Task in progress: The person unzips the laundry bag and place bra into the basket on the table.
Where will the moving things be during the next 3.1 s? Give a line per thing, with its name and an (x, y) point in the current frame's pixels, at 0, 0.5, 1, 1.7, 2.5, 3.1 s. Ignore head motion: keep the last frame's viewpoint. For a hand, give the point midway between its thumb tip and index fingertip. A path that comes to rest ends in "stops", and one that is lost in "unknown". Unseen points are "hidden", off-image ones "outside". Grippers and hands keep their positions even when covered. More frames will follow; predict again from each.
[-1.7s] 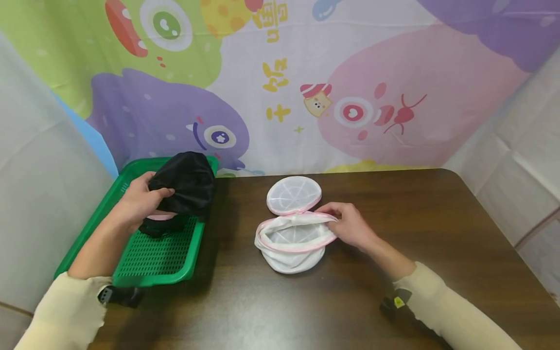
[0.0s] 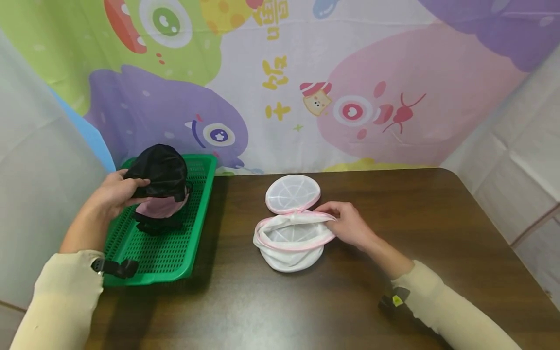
black bra: (160, 174) (161, 181) (165, 188) (171, 193) (171, 195) (175, 198)
left hand: (146, 173) (145, 179) (145, 184) (148, 187) (150, 187) (163, 176)

